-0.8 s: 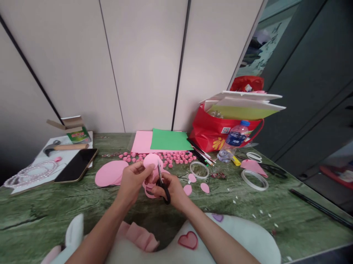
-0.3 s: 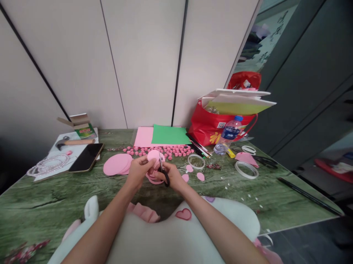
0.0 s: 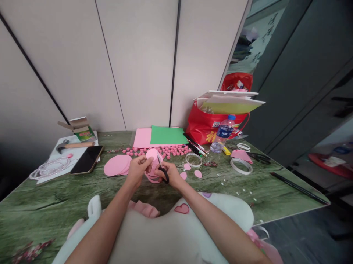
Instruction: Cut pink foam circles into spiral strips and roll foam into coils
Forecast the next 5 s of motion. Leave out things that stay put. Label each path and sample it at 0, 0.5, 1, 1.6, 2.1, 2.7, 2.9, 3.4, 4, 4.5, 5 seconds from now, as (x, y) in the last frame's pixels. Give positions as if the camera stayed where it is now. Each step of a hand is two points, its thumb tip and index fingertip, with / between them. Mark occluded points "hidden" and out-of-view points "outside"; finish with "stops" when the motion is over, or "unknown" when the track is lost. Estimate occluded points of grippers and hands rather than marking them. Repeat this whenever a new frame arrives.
black-handled scissors: (162, 169) (169, 164) (165, 175) (172, 164) (196, 155) (182, 159) (181, 161) (173, 162) (163, 169) stops
small pink foam disc: (153, 155) (150, 155) (142, 152) (160, 164) (172, 165) (187, 166) (192, 166) stops
pink foam spiral strip: (153, 175) (161, 161) (154, 174) (157, 178) stops
large pink foam circle: (115, 166) (115, 166) (115, 166) (115, 166) (119, 163) (116, 163) (118, 163) (159, 156) (146, 151) (148, 152) (150, 154)
left hand: (154, 159)/(151, 163) (153, 159)/(148, 164) (144, 155)/(144, 160) (161, 167)/(158, 173) (124, 164)/(120, 160) (120, 167)/(121, 166) (119, 161)/(119, 163) (157, 161)/(155, 161) (154, 158)/(152, 160) (155, 159)/(155, 162) (157, 161)/(157, 164)
right hand: (154, 173)/(157, 172) (159, 166)/(163, 166) (165, 167)/(159, 177) (163, 164)/(164, 160) (192, 154)/(197, 150) (178, 155)/(179, 153) (175, 156)/(177, 154) (164, 163)/(165, 158) (156, 178)/(155, 169) (155, 178)/(156, 170) (156, 176)/(157, 169)

